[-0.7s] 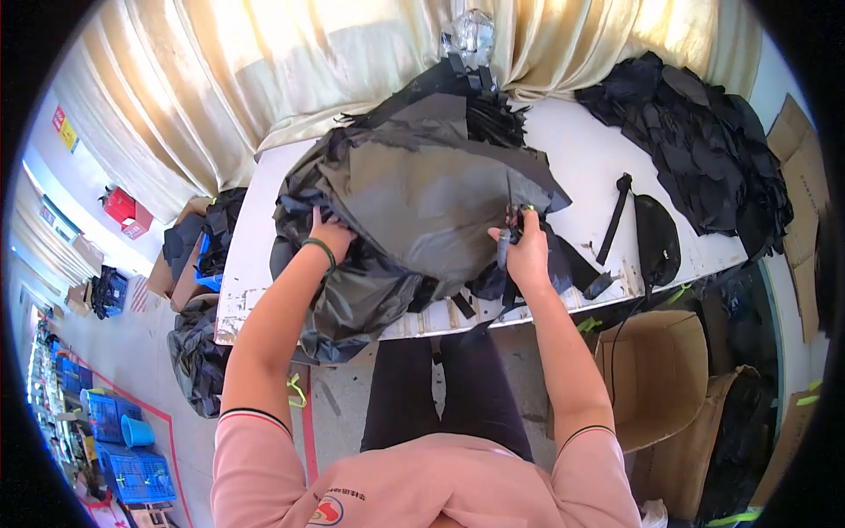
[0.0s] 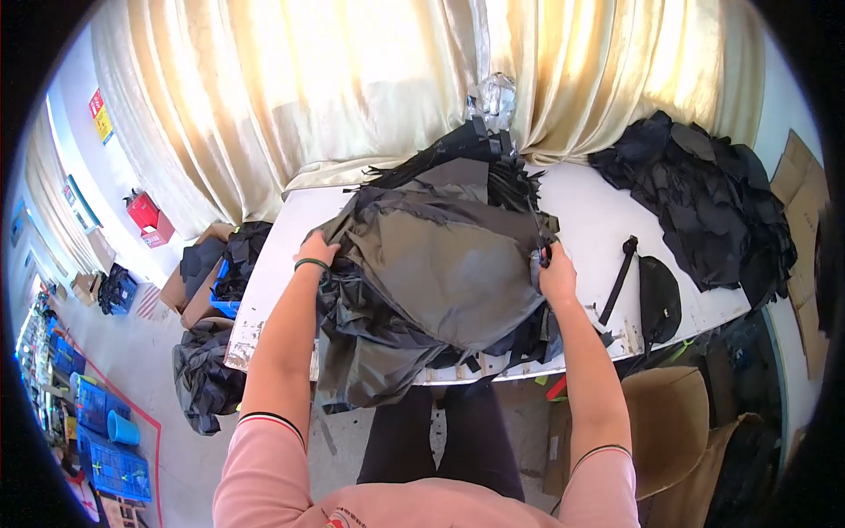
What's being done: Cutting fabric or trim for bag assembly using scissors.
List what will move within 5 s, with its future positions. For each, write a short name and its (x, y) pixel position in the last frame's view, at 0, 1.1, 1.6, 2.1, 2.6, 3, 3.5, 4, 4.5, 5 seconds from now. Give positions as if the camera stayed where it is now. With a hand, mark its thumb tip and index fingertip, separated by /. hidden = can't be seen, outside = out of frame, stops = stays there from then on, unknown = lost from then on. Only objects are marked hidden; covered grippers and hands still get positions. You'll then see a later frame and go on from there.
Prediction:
olive and black fabric bag panel: (442, 264) (419, 316) (433, 320) (458, 437) (440, 474) (432, 471) (420, 468) (400, 479) (396, 482) (400, 475)
scissors: (540, 246) (549, 282) (542, 293) (644, 418) (548, 447) (518, 433) (507, 435) (414, 465) (412, 466) (441, 444)
left hand: (339, 246)/(324, 237) (311, 335)/(330, 346) (329, 293)/(339, 291) (285, 448)/(272, 423) (341, 483)/(338, 472) (339, 474)/(332, 468) (363, 484)/(357, 472) (378, 486)/(371, 477) (379, 485)/(372, 476) (371, 482)/(370, 474)
right hand: (541, 267)/(552, 254) (531, 292)/(540, 278) (541, 301)/(545, 290) (601, 442)/(617, 429) (535, 470)/(541, 458) (517, 461)/(520, 449) (505, 456)/(511, 436) (436, 487)/(441, 455) (441, 479)/(433, 455) (452, 472)/(461, 449)

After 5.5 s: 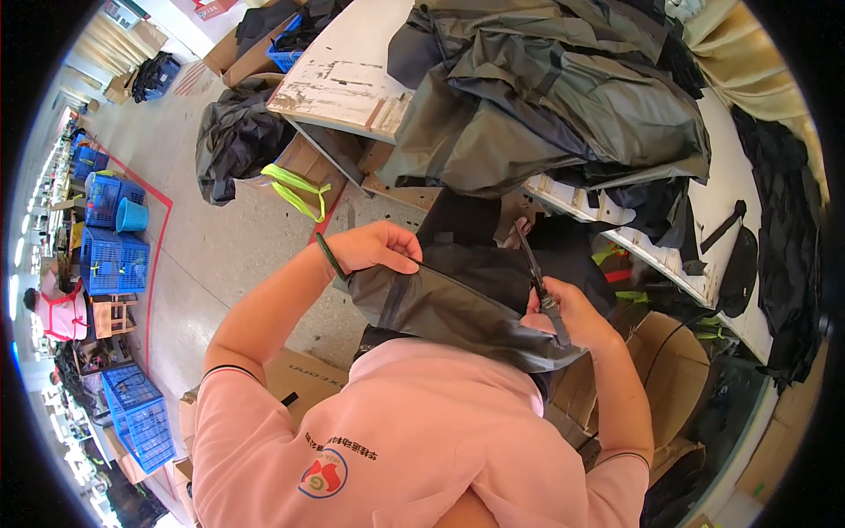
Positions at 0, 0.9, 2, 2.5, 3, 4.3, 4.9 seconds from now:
olive and black fabric bag panel: (465, 301) (459, 299) (481, 295) (496, 249) (488, 245) (494, 266) (490, 277)
scissors: (536, 277) (493, 295) (690, 321) (635, 299) (566, 337) (496, 297) (589, 313)
left hand: (415, 272)/(417, 269) (409, 296)/(423, 281) (394, 243)/(423, 227) (401, 193)/(389, 188) (375, 278)/(392, 270) (429, 301)/(430, 288) (358, 243)/(355, 233)
right hand: (526, 323)/(535, 311) (497, 335)/(522, 291) (661, 369)/(675, 344) (631, 325)/(633, 308) (571, 358)/(575, 338) (525, 330)/(535, 299) (570, 337)/(591, 314)

